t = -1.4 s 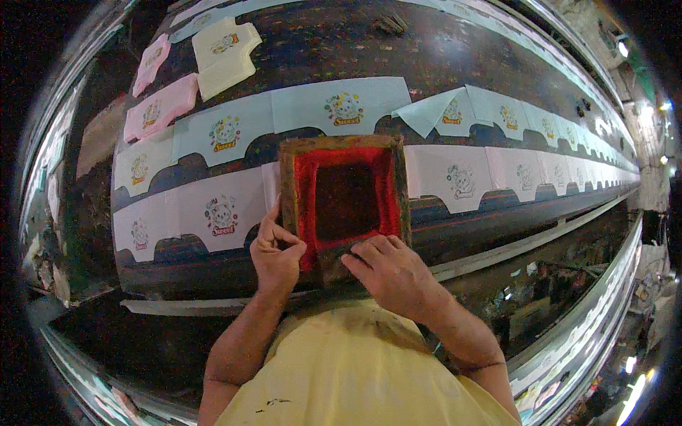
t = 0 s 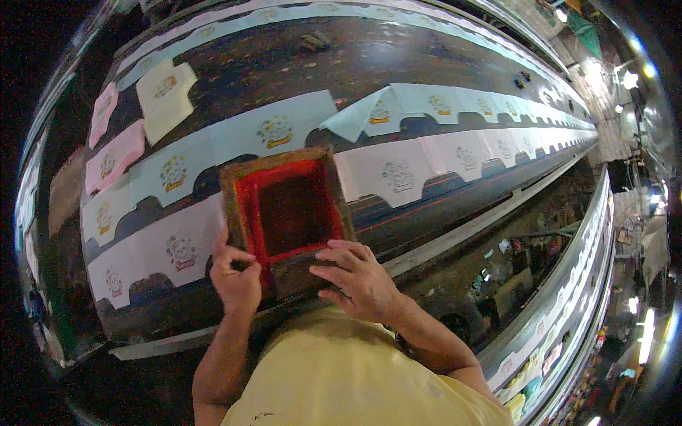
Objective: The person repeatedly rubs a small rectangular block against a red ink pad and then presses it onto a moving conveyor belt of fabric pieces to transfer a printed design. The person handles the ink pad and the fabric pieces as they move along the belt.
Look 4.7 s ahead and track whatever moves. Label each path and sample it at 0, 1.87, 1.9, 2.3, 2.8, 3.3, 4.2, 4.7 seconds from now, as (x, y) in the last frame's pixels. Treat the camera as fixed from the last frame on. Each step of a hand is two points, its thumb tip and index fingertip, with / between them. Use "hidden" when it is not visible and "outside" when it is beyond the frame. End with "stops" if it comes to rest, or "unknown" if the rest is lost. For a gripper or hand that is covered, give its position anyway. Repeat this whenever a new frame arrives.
wooden printing screen with red ink: (290, 218) (390, 191) (390, 189) (396, 188) (397, 187) (398, 184) (464, 164) (466, 163)
small wooden squeegee block: (304, 276) (417, 232) (416, 230) (410, 191) (403, 183) (412, 228) (474, 199) (477, 198)
left hand: (252, 265)/(249, 261) (361, 230)/(357, 219) (361, 229)/(357, 217) (361, 219)/(360, 206) (365, 222)/(366, 205) (360, 226)/(362, 206) (435, 194)/(436, 190) (437, 195)/(439, 190)
right hand: (329, 289)/(316, 266) (427, 248)/(420, 232) (423, 244)/(415, 228) (426, 191)/(408, 184) (422, 194)/(399, 181) (423, 251)/(411, 230) (499, 207)/(498, 191) (500, 210)/(503, 194)

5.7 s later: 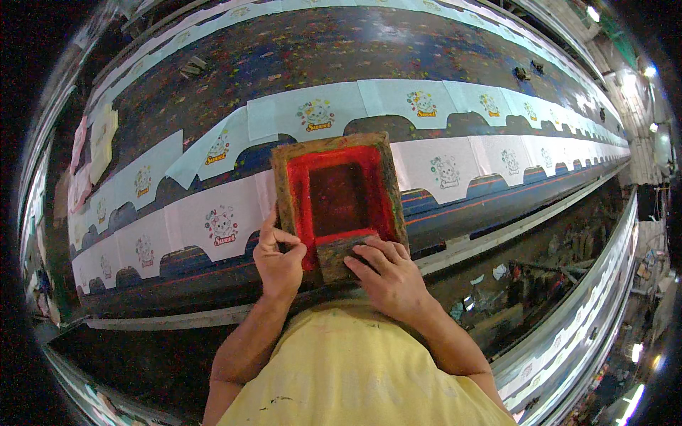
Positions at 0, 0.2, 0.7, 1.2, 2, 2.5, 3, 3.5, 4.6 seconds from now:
wooden printing screen with red ink: (340, 206) (340, 205) (343, 204) (342, 206) (403, 186) (444, 181) (445, 181) (439, 183) (440, 183)
small wooden squeegee block: (347, 259) (348, 258) (339, 171) (345, 220) (413, 239) (451, 226) (461, 225) (459, 226) (455, 214)
left hand: (298, 245)/(283, 215) (301, 247)/(298, 241) (301, 237)/(297, 224) (301, 238)/(296, 217) (356, 222)/(361, 211) (399, 214)/(398, 200) (402, 214)/(400, 199) (404, 215)/(402, 199) (409, 219)/(411, 216)
right hand: (362, 280)/(349, 259) (358, 276)/(343, 256) (358, 177)/(337, 167) (366, 234)/(339, 216) (445, 247)/(451, 222) (486, 238)/(487, 218) (469, 248)/(473, 229) (470, 236)/(456, 220) (469, 228)/(450, 211)

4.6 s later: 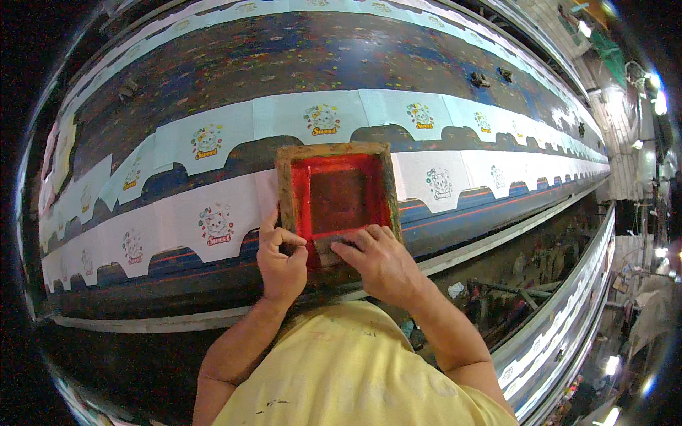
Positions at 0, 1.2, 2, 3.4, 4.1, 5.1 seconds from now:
wooden printing screen with red ink: (338, 210) (436, 190) (424, 193) (434, 192) (482, 182) (486, 181)
small wooden squeegee block: (344, 249) (440, 232) (449, 234) (447, 227) (485, 220) (509, 215)
left hand: (300, 249)/(299, 247) (390, 220)/(388, 218) (393, 223)/(380, 194) (402, 221)/(404, 222) (448, 204)/(452, 206) (466, 204)/(470, 203)
right hand: (363, 265)/(338, 245) (471, 245)/(475, 225) (457, 246)/(446, 231) (456, 241)/(443, 223) (506, 226)/(508, 210) (509, 227)/(510, 213)

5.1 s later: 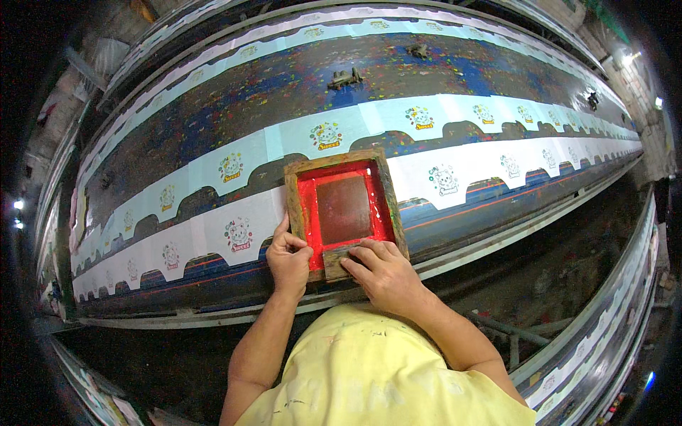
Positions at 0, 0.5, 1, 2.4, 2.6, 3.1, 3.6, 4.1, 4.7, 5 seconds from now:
wooden printing screen with red ink: (344, 213) (348, 214) (347, 215) (444, 186) (445, 186) (437, 189) (443, 188) (444, 186) (467, 178) (503, 172)
small wooden squeegee block: (352, 262) (346, 203) (344, 209) (451, 228) (464, 226) (460, 226) (442, 159) (462, 222) (480, 220) (513, 208)
left hand: (308, 248)/(302, 248) (314, 249)/(309, 248) (315, 250)/(313, 250) (403, 220)/(401, 217) (404, 221)/(401, 219) (408, 223)/(406, 222) (416, 220)/(418, 221) (418, 217)/(421, 214) (433, 210)/(437, 209) (473, 200)/(478, 197)
right hand: (358, 278)/(346, 259) (365, 209)/(342, 197) (361, 218)/(338, 203) (485, 228)/(488, 211) (476, 243)/(478, 225) (473, 230)/(461, 222) (458, 167)/(440, 153) (473, 234)/(455, 219) (505, 220)/(505, 203) (533, 213)/(534, 196)

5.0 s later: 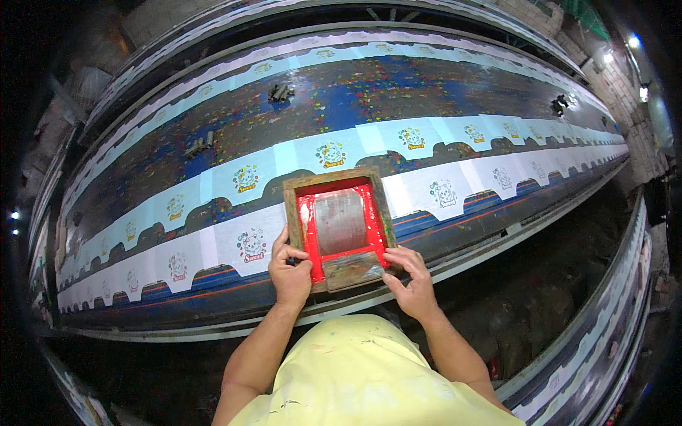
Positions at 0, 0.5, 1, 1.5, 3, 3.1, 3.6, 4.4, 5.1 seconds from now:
wooden printing screen with red ink: (340, 227) (351, 225) (351, 226) (355, 227) (388, 213) (416, 206) (443, 200) stops
small wooden squeegee block: (353, 271) (362, 267) (366, 267) (367, 248) (404, 262) (431, 251) (456, 237) (461, 236) (440, 169)
left hand: (305, 261)/(304, 259) (315, 259)/(310, 257) (318, 261)/(313, 259) (321, 259)/(319, 259) (352, 253)/(354, 256) (382, 243)/(385, 244) (409, 235)/(408, 232) (415, 235)/(416, 233) (416, 233)/(419, 232)
right hand: (384, 277)/(386, 255) (397, 279)/(398, 256) (377, 291)/(371, 270) (383, 248)/(370, 243) (431, 259)/(434, 238) (455, 251)/(459, 231) (480, 242)/(481, 222) (470, 246)/(460, 233) (452, 170)/(436, 162)

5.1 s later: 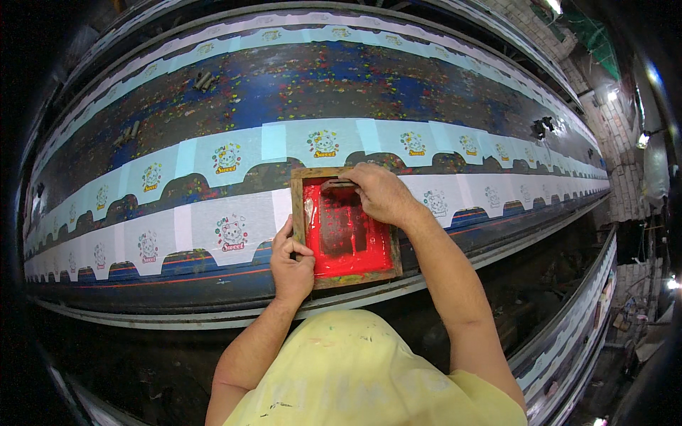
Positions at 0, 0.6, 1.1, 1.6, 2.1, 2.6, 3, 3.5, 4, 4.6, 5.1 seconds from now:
wooden printing screen with red ink: (345, 226) (344, 225) (387, 212) (436, 211) (427, 212) (429, 211) (432, 211) (432, 212) (436, 211) (482, 200) (492, 203)
small wooden squeegee block: (346, 186) (349, 263) (396, 262) (441, 249) (446, 248) (447, 249) (442, 203) (439, 206) (444, 251) (487, 237) (496, 234)
left hand: (307, 255)/(308, 256) (306, 256)/(306, 256) (349, 248)/(351, 254) (398, 238)/(399, 237) (397, 241)/(397, 239) (399, 240)/(399, 239) (400, 237)/(404, 237) (400, 239)/(404, 238) (401, 238)/(405, 238) (457, 223)/(462, 223) (465, 225)/(468, 222)
right hand: (362, 189)/(343, 177) (359, 274)/(344, 259) (422, 265)/(429, 242) (464, 257)/(470, 238) (455, 267)/(453, 251) (454, 258)/(446, 246) (453, 206)/(443, 196) (449, 214)/(436, 202) (452, 263)/(441, 249) (502, 240)/(504, 226) (512, 243)/(515, 228)

